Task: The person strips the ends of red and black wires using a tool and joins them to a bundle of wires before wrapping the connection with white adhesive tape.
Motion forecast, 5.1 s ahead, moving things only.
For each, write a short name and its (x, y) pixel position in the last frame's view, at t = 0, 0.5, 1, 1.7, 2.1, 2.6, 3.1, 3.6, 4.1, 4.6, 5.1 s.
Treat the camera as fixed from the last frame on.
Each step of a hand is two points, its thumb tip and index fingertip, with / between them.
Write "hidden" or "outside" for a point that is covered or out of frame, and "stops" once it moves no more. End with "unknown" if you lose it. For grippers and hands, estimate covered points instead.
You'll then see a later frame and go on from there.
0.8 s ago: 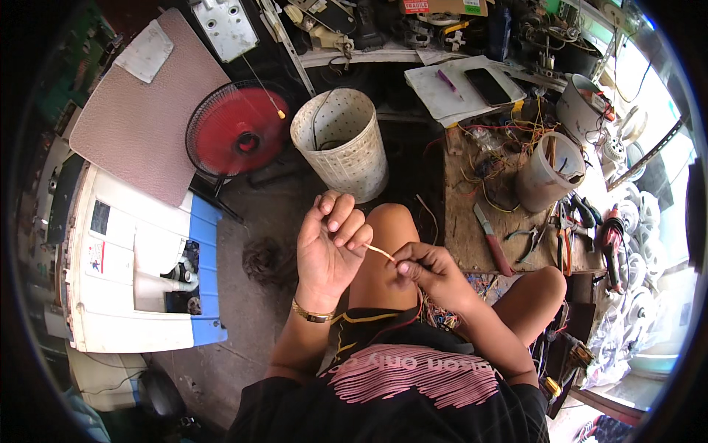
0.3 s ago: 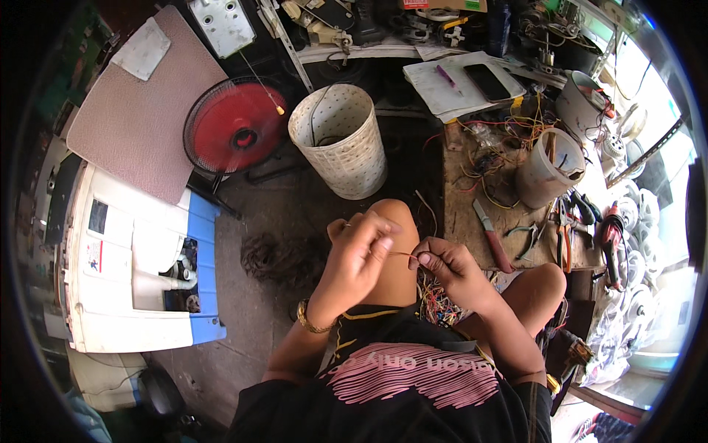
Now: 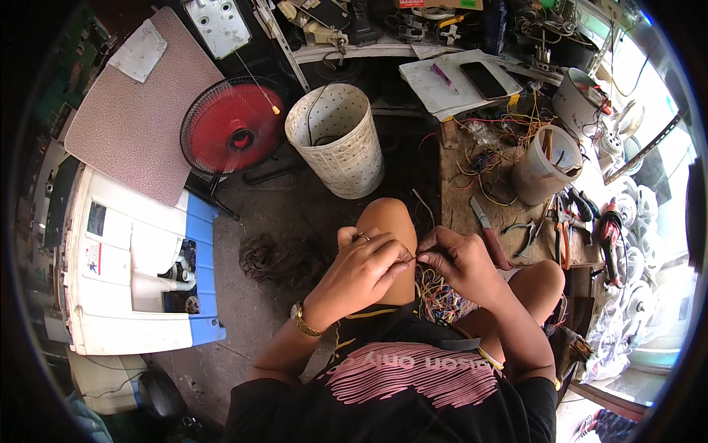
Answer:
thin red wire with exposed copper: (414, 258) (410, 254) (416, 254) (415, 246) (419, 250) (418, 246) (423, 269) (420, 250) (418, 241) (404, 258) (416, 255)
small dark-handled wire cutters: (524, 231) (524, 231) (524, 231) (533, 218) (435, 238) (434, 238) (534, 180) (438, 244) (437, 236) (508, 199) (434, 248)
left hand: (399, 265)/(401, 260) (409, 256)/(408, 260) (406, 248)/(408, 252) (406, 241)/(407, 243) (412, 245)/(413, 245) (414, 241)/(416, 242) (421, 266)/(423, 271) (415, 248)/(417, 250) (413, 246)/(415, 252) (394, 259)/(401, 265) (412, 257)/(417, 256)
right hand: (422, 258)/(425, 253) (414, 262)/(419, 250) (472, 214)/(470, 219) (546, 225)/(533, 212) (445, 265)/(435, 223) (436, 252)/(434, 232) (524, 182)/(527, 173) (444, 261)/(442, 230) (438, 241)/(442, 233) (500, 210)/(503, 198) (440, 262)/(438, 244)

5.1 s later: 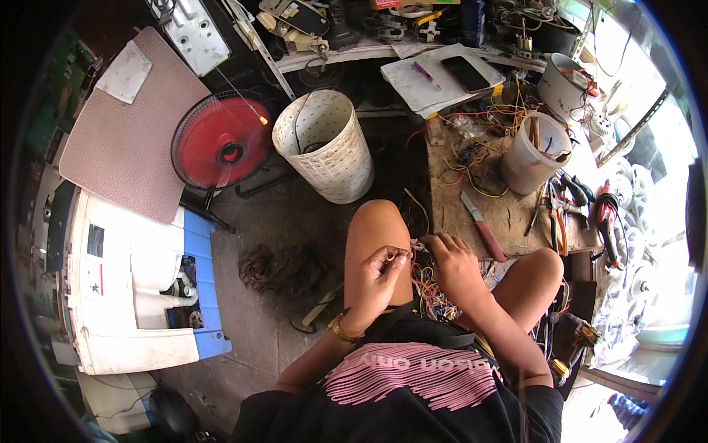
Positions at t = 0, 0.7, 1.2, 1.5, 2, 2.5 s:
thin red wire with exposed copper: (408, 254) (381, 256) (404, 258) (412, 245) (429, 244) (454, 262)
small dark-handled wire cutters: (424, 246) (495, 188) (514, 218) stops
left hand: (404, 256)/(409, 255) (375, 259)/(382, 266) (399, 255)/(403, 260) (413, 250)/(411, 254) (404, 275)/(403, 281) (323, 337)/(318, 337)
right hand: (433, 259)/(430, 241) (495, 194)/(506, 184) (416, 239)/(413, 231) (410, 222)/(412, 230) (466, 163)/(469, 168) (580, 128)/(577, 131)

